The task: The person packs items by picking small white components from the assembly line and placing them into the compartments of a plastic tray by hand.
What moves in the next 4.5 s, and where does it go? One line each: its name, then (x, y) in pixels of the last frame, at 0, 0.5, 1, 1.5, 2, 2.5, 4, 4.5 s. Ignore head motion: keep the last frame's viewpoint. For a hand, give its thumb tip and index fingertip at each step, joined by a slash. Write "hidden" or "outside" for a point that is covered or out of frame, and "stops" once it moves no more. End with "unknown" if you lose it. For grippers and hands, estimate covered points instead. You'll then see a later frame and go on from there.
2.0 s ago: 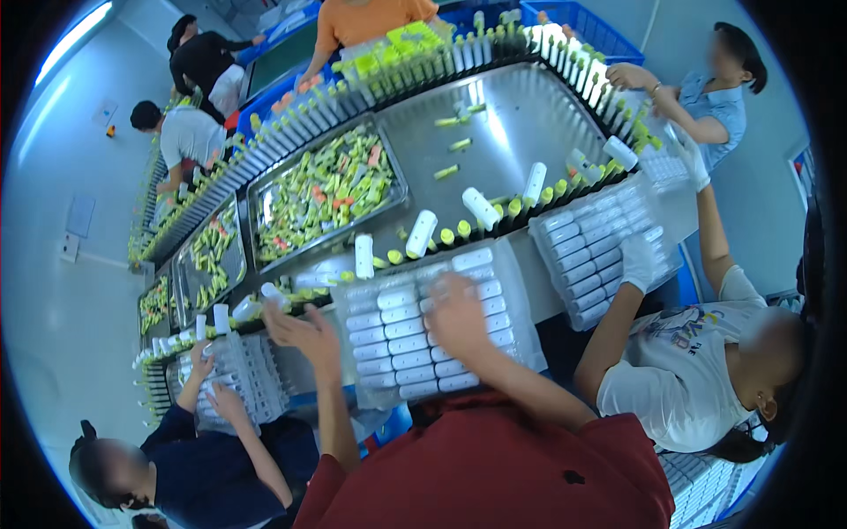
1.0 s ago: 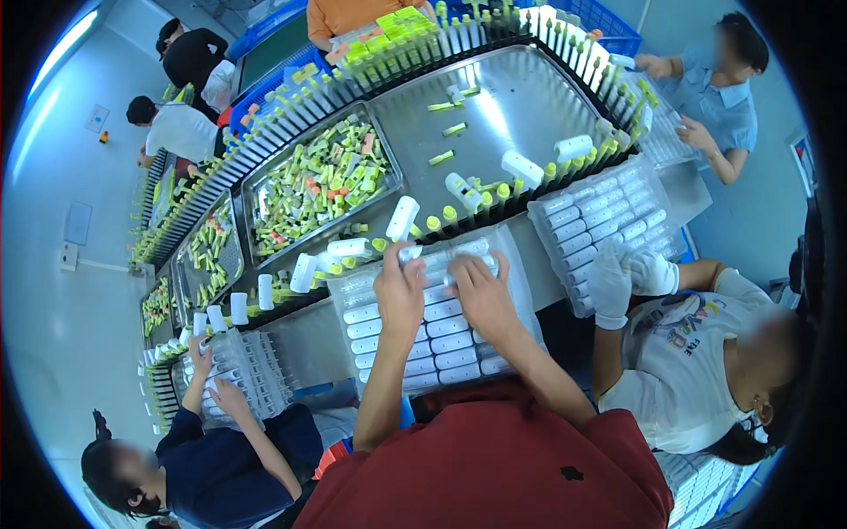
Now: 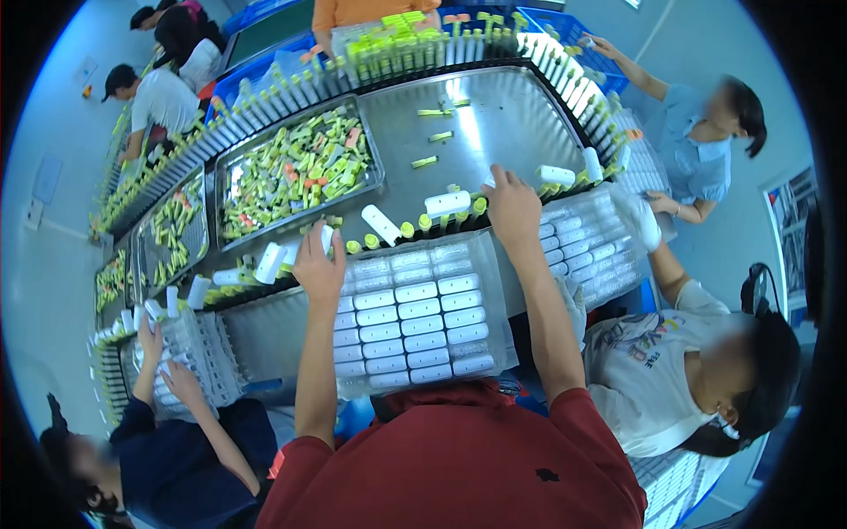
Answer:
white oblong plastic shell: (491, 185) (424, 197) hidden hidden hidden hidden hidden hidden
white oblong plastic shell: (326, 239) (267, 261) hidden hidden hidden hidden hidden hidden
white oblong plastic shell: (458, 284) (458, 284) (455, 287) (452, 290) (513, 226) (466, 177) hidden hidden
white oblong plastic shell: (375, 300) (375, 300) (375, 300) (373, 301) (372, 304) (371, 303) (344, 230) (285, 260)
white oblong plastic shell: (461, 300) (461, 300) (461, 300) (461, 300) (461, 300) (461, 300) (474, 284) (443, 191)
left hand: (335, 231)/(322, 222) (270, 251)/(259, 248) (306, 307)/(299, 291) (385, 311)/(377, 296) (377, 311)/(366, 297) (376, 309)/(367, 293) (353, 227)/(338, 218) (291, 252)/(279, 250)
right hand: (484, 184)/(495, 173) (416, 200)/(432, 198) (439, 283)/(450, 264) (439, 296)/(445, 285) (510, 222)/(514, 221) (453, 177)/(473, 182) (489, 272)/(484, 272) (436, 188)/(452, 188)

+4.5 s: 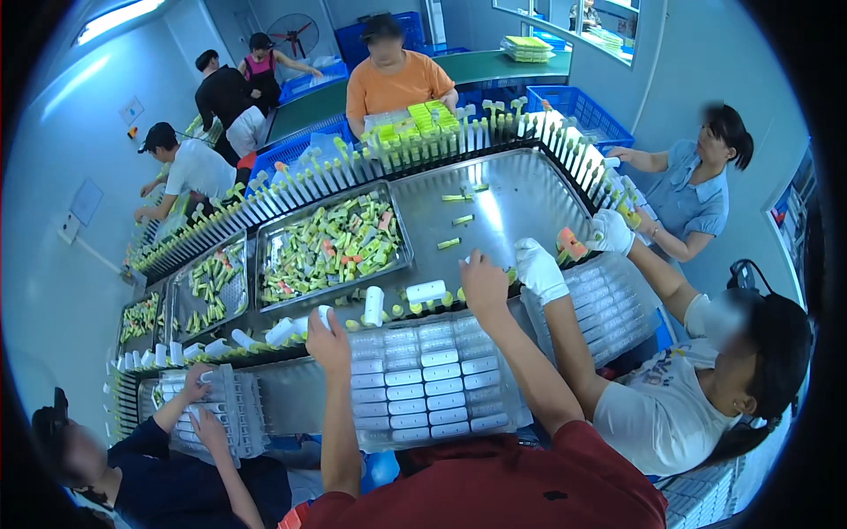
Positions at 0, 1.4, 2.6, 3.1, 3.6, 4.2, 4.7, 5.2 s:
white oblong plastic shell: (439, 358) (450, 341) (374, 293) hidden hidden hidden hidden hidden
white oblong plastic shell: hidden hidden (410, 371) (372, 331) (341, 307) hidden hidden hidden
white oblong plastic shell: hidden hidden (439, 367) (437, 369) (439, 364) (409, 265) hidden hidden
left hand: (331, 311)/(319, 308) (408, 280)/(395, 287) (414, 375)/(410, 365) (373, 332)/(370, 331) (349, 306)/(333, 304) (223, 394)/(273, 383) (206, 362)/(248, 348) (193, 343)/(233, 323)
right hand: (463, 259)/(477, 259) (449, 337)/(452, 331) (371, 303)/(384, 290) (431, 379)/(439, 366) (435, 361)/(439, 352) (402, 272)/(418, 266) (452, 378)/(453, 359) (443, 387)/(445, 372)

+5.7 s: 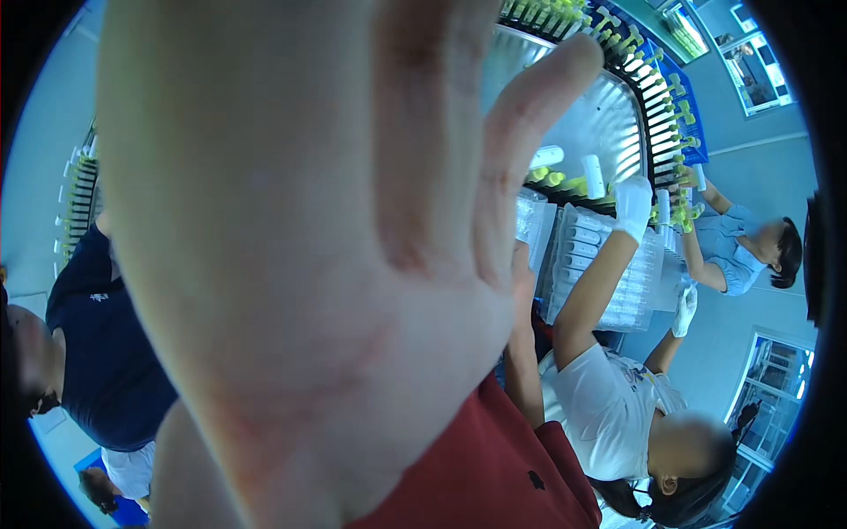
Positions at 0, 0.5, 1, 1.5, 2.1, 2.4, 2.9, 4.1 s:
left hand: (106, 211)/(255, 145) (213, 63)/(428, 29) (334, 49)/(521, 57) (333, 188)/(543, 160) (276, 403)/(489, 320) (232, 467)/(389, 399) (194, 482)/(270, 431) (361, 171)/(355, 161)
right hand: (493, 257)/(500, 245) (506, 243)/(511, 230) (515, 241)/(509, 233) (512, 250)/(502, 242) (583, 194)/(575, 193) (502, 142)/(521, 142) (417, 133)/(439, 124) (486, 260)/(497, 243)

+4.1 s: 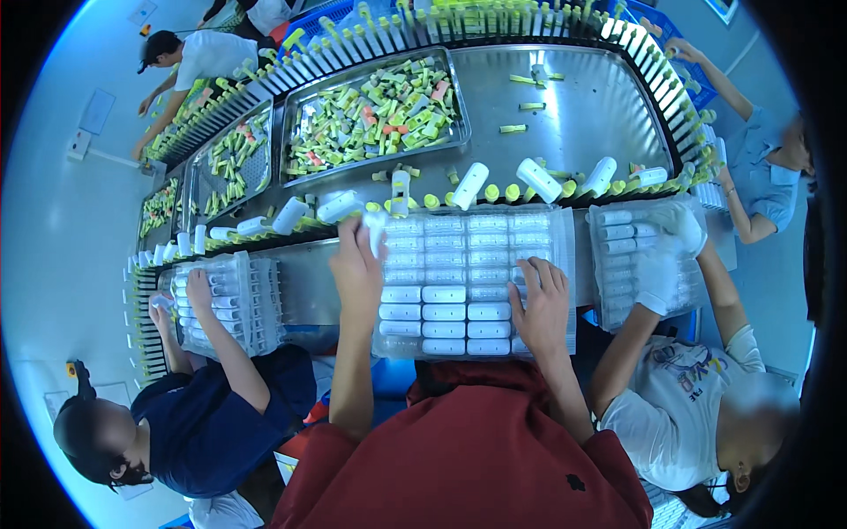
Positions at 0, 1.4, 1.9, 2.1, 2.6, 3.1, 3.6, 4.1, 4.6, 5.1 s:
white oblong plastic shell: (521, 278) (538, 137) hidden hidden hidden hidden hidden hidden hidden hidden
white oblong plastic shell: hidden hidden (506, 258) (528, 294) (531, 293) (522, 289) (523, 291) (556, 254) hidden hidden
white oblong plastic shell: (443, 295) (443, 295) (443, 295) (443, 295) (443, 295) (447, 290) (419, 180) (357, 186) hidden hidden
left hand: (370, 228)/(364, 220) outside/(153, 488) unknown
right hand: (515, 285)/(522, 266) (516, 150)/(535, 153) (495, 266)/(509, 235) (525, 298)/(534, 277) (531, 300)/(540, 282) (519, 297)/(531, 281) (519, 296)/(531, 283) (548, 262)/(559, 245) (440, 194)/(446, 181) (415, 245)/(422, 219)

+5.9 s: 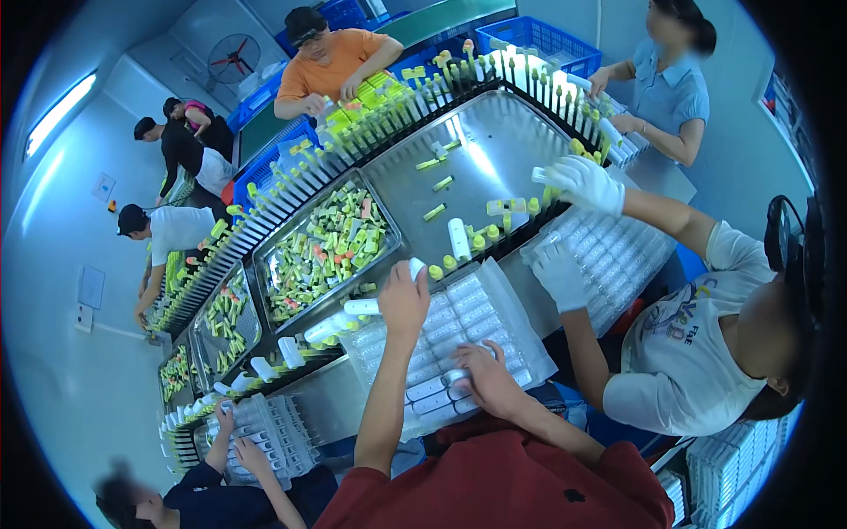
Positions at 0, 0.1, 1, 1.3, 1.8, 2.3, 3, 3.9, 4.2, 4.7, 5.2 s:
white oblong plastic shell: (457, 377) (475, 353) hidden hidden hidden hidden hidden hidden hidden hidden hidden
white oblong plastic shell: hidden hidden (395, 410) (399, 397) (390, 317) (372, 298) hidden hidden hidden hidden hidden
white oblong plastic shell: hidden hidden hidden (507, 384) (503, 388) (504, 382) (468, 234) hidden hidden hidden hidden
white oblong plastic shell: hidden hidden hidden (429, 389) (429, 389) (429, 389) (429, 389) (426, 388) (418, 369) (462, 229) (408, 278)
white oblong plastic shell: hidden hidden hidden (471, 388) (471, 388) (471, 388) (471, 388) (464, 391) (462, 392) (463, 387) (540, 202)
left hand: (426, 273)/(411, 270) (416, 278)/(400, 274) (414, 413)/(406, 398) (410, 405)/(400, 392) (397, 313)/(390, 306) (378, 306)/(361, 290) (321, 332)/(315, 332) (435, 392)/(425, 380) (411, 366)/(406, 354) (471, 230)/(453, 234) (418, 275)/(404, 276)
right hand: (457, 379)/(458, 363) (476, 351)/(477, 337) (468, 351)/(469, 342) (517, 388)/(515, 377) (505, 393)/(511, 375) (504, 387)/(511, 368) (470, 247)/(475, 233) (425, 366)/(421, 342) (460, 399)/(452, 379) (460, 398)/(459, 383) (526, 200)/(530, 181)

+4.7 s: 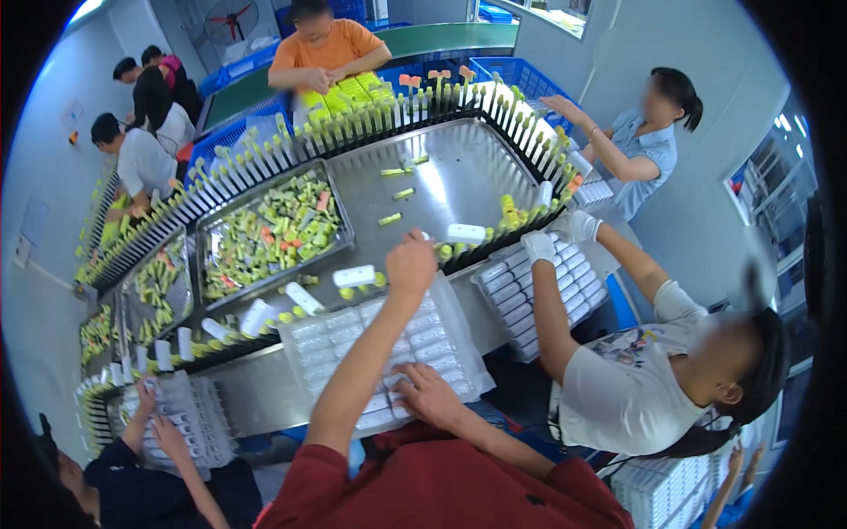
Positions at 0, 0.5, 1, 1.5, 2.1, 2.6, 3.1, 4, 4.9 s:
white oblong plastic shell: (425, 238) (364, 274) (300, 296) (250, 312) (200, 331) hidden hidden hidden hidden
white oblong plastic shell: (401, 393) (515, 225) (398, 251) hidden hidden hidden hidden hidden hidden
white oblong plastic shell: (414, 410) (414, 410) (414, 410) (408, 410) (419, 386) (560, 218) (508, 215) (367, 261) (269, 304)
white oblong plastic shell: hidden (348, 411) (348, 411) (348, 411) (348, 411) (348, 411) (348, 411) (336, 400) (435, 367)
left hand: (433, 240)/(415, 241) (374, 273)/(360, 272) (310, 290)/(296, 286) (255, 304)/(242, 305) (204, 327)/(193, 326) (265, 377)/(249, 366) (259, 398)/(266, 395) (351, 422)/(340, 408) (364, 373)/(388, 380)
right hand: (397, 403)/(398, 388) (505, 220)/(511, 204) (394, 265)/(404, 237) (412, 417)/(409, 406) (423, 394)/(420, 380) (555, 218)/(567, 212) (498, 217)/(506, 216) (375, 274)/(372, 246) (286, 337)/(272, 299)

